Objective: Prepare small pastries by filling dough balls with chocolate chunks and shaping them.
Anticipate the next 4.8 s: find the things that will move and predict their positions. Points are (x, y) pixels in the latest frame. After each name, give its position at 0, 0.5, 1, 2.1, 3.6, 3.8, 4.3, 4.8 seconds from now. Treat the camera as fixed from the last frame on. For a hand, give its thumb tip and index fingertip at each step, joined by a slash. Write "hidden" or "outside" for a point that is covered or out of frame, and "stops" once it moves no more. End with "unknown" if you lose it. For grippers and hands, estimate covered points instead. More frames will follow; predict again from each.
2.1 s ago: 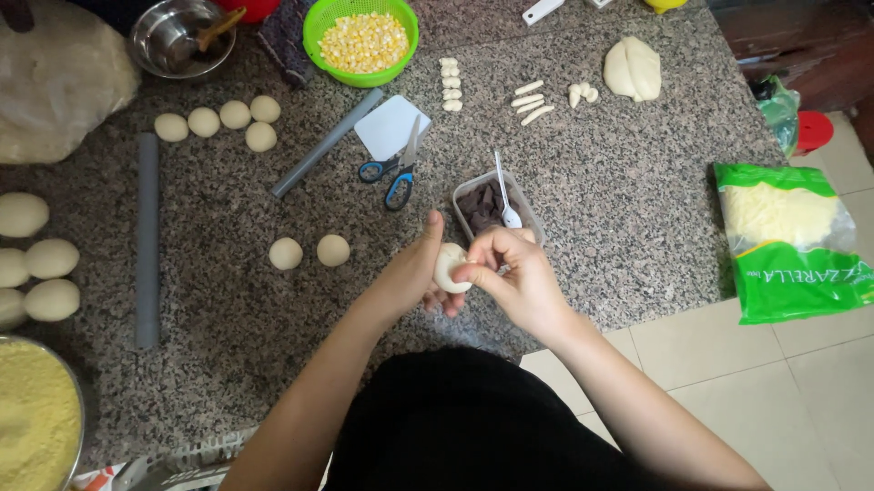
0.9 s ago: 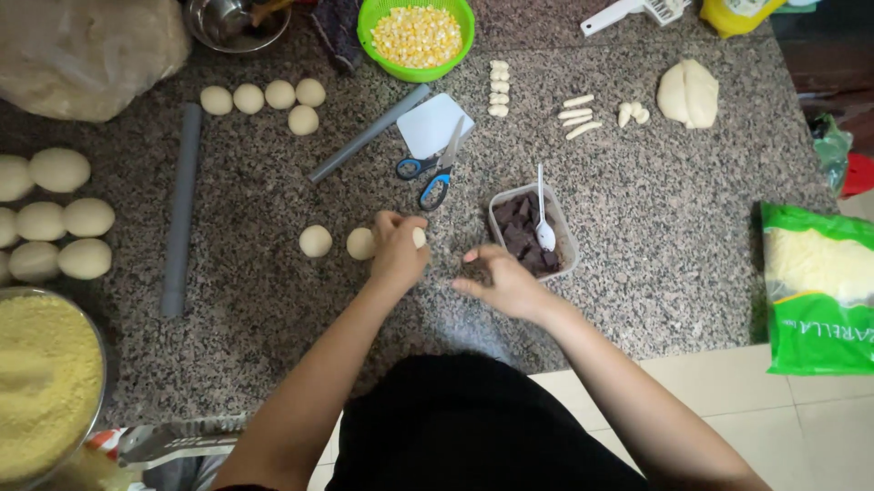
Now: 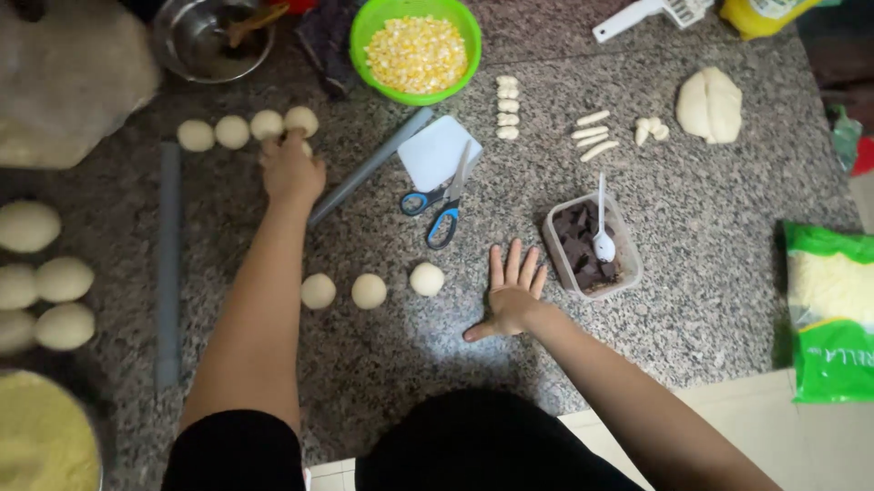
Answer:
small dough ball: (295, 149) (409, 204) hidden hidden (549, 315) (554, 318) (544, 323) (537, 320)
clear plastic tub of chocolate chunks: (593, 245) (593, 245) (593, 245) (593, 245) (643, 295) stops
left hand: (318, 160)/(298, 127) (418, 215)/(400, 183) (537, 291)/(522, 260) (555, 277)/(537, 234) (527, 316)/(519, 297) (523, 311)/(516, 299) (505, 301)/(511, 302) (495, 302)/(500, 297)
right hand: (465, 343)/(500, 247) (468, 339)/(503, 244) (597, 310)/(591, 304) (582, 313)/(643, 289) (644, 336)/(636, 331) (621, 317)/(629, 305) (623, 310)/(632, 291) (586, 314)/(598, 298)

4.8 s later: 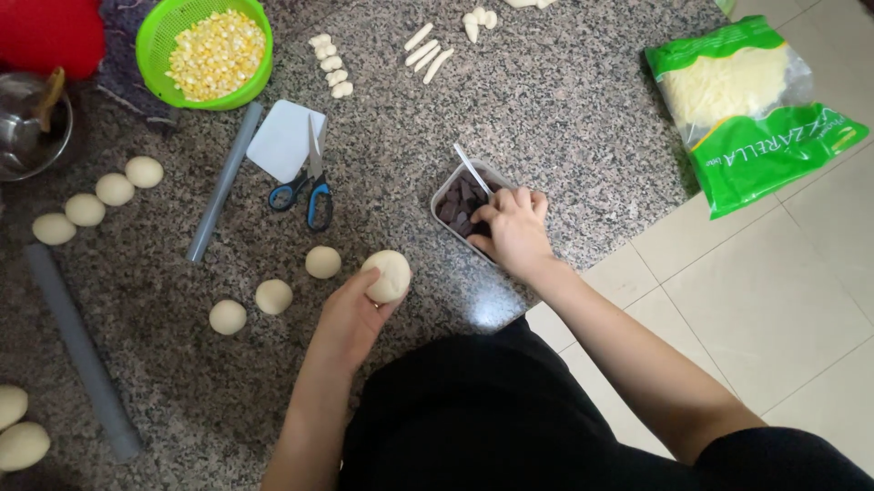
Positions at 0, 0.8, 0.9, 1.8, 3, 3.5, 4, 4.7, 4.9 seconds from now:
small dough ball: (385, 276) (375, 281) (376, 282) (398, 270) (414, 270) (407, 266) (410, 280) (415, 255) (423, 263)
left hand: (371, 271)/(386, 262) (360, 278)/(376, 267) (363, 277)/(377, 266) (381, 269)/(403, 256) (409, 269)/(422, 249) (411, 264)/(410, 229) (415, 280)/(396, 221) (387, 251)/(415, 224) (396, 251)/(429, 234)
right hand: (471, 244)/(477, 223) (488, 229)/(489, 214) (491, 233)/(491, 213) (484, 239)/(498, 217) (441, 294)/(426, 251) (429, 290)/(422, 234) (423, 304)/(425, 290) (424, 274)/(421, 239) (430, 268)/(436, 259)

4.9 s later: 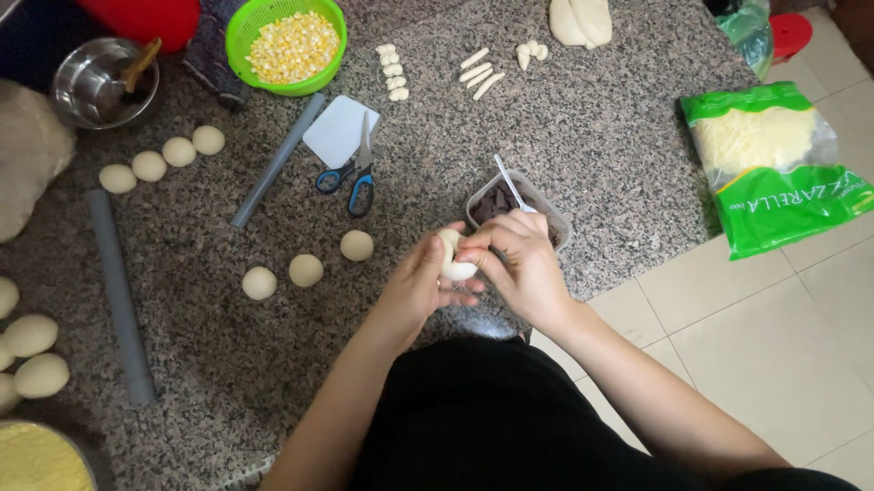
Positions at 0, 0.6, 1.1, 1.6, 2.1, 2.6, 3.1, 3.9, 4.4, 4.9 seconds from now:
small dough ball: (455, 255) (448, 267) (442, 266) (440, 261) (435, 275) (388, 283) (282, 322) stops
small dough ball: (208, 139) (208, 139) (208, 139) (208, 139) (208, 139) (208, 139) (208, 139) (208, 139) (216, 151) (391, 231)
left hand: (434, 238)/(463, 230) (433, 228)/(459, 264) (423, 217)/(458, 268) (419, 216)/(454, 261) (417, 223)/(460, 274) (398, 281)/(400, 282) (295, 315)/(260, 309) (242, 189)/(220, 162) (227, 170)/(214, 138) (405, 240)/(385, 215)
right hand: (464, 257)/(471, 250) (457, 263)/(460, 258) (452, 265)/(456, 260) (451, 266)/(457, 261) (440, 289)/(444, 281) (392, 323)/(411, 280) (400, 299)/(410, 270) (398, 280)/(431, 199) (395, 277)/(433, 197) (415, 248)/(427, 211)

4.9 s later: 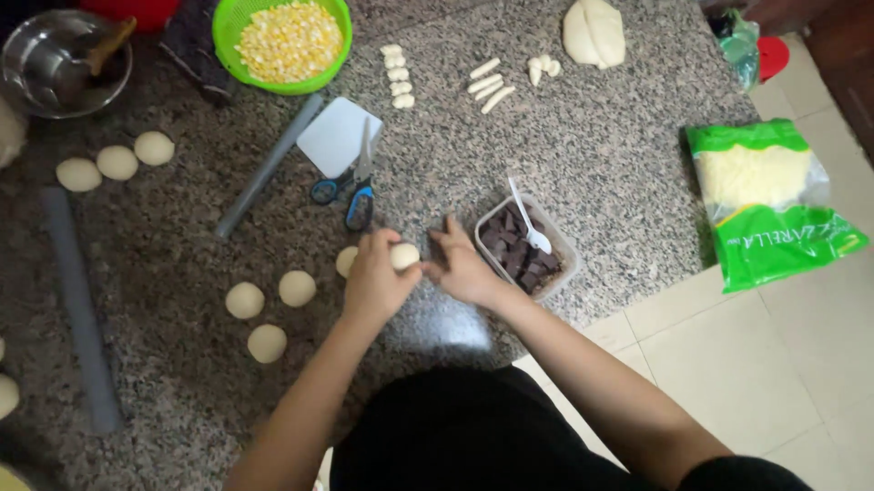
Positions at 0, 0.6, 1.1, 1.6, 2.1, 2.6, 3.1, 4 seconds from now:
small dough ball: (402, 256) hidden hidden (442, 277) (458, 269) (455, 277) (484, 278) (474, 287)
clear plastic tub of chocolate chunks: (527, 248) (527, 248) (527, 248) (545, 242) (552, 241) (560, 254) stops
left hand: (414, 264)/(394, 237) (491, 258)/(472, 219) (498, 260)/(473, 211) (441, 279)/(430, 260) (467, 294)/(454, 267) (462, 286)/(445, 270) (465, 264)/(475, 263) (463, 291)/(459, 267)
right hand: (421, 269)/(433, 230) (610, 261)/(606, 253) (579, 257)/(582, 247) (524, 246)/(513, 225) (580, 262)/(592, 236) (543, 292)/(574, 272) (554, 288)/(567, 268) (524, 331)/(521, 273)

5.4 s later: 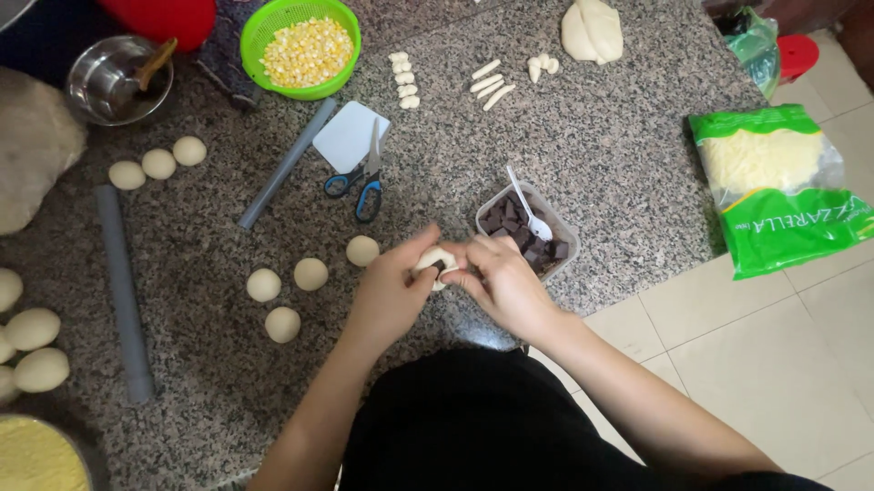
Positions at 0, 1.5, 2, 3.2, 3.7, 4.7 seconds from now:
small dough ball: (436, 266) (428, 268) (428, 277) (415, 268) (410, 313) (324, 305)
left hand: (435, 272)/(431, 225) (399, 231)/(446, 241) (408, 233)/(451, 251) (373, 227)/(439, 259) (405, 262)/(434, 310) (294, 246)/(265, 246)
right hand: (449, 280)/(454, 263) (441, 278)/(439, 272) (435, 281)/(439, 275) (426, 284)/(423, 250) (413, 339)/(426, 301) (408, 296)/(426, 213)

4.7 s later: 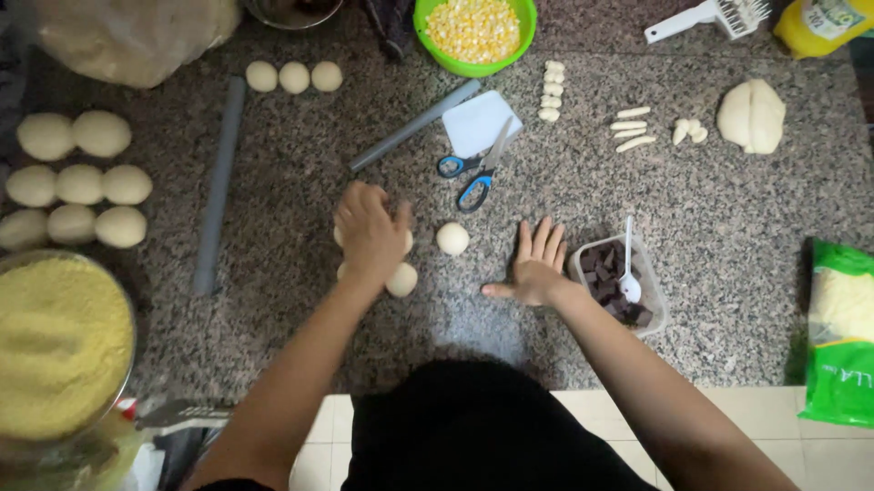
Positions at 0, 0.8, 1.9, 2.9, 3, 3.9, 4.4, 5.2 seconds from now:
small dough ball: (326, 76) (328, 73) hidden (510, 263) (508, 270) (529, 285) (542, 302) (531, 304)
left hand: (407, 207)/(382, 195) (348, 104)/(348, 78) (568, 270)/(567, 229) (516, 258)/(509, 232) (512, 270)/(502, 250) (531, 293)/(521, 262) (551, 308)/(544, 294) (538, 307)/(530, 295)
right hand: (482, 294)/(529, 222) (481, 295)/(531, 223) (720, 327)/(716, 321) (672, 304)/(682, 296) (654, 300)/(666, 291) (635, 290)/(658, 294) (626, 290)/(655, 291) (615, 288)/(632, 288)

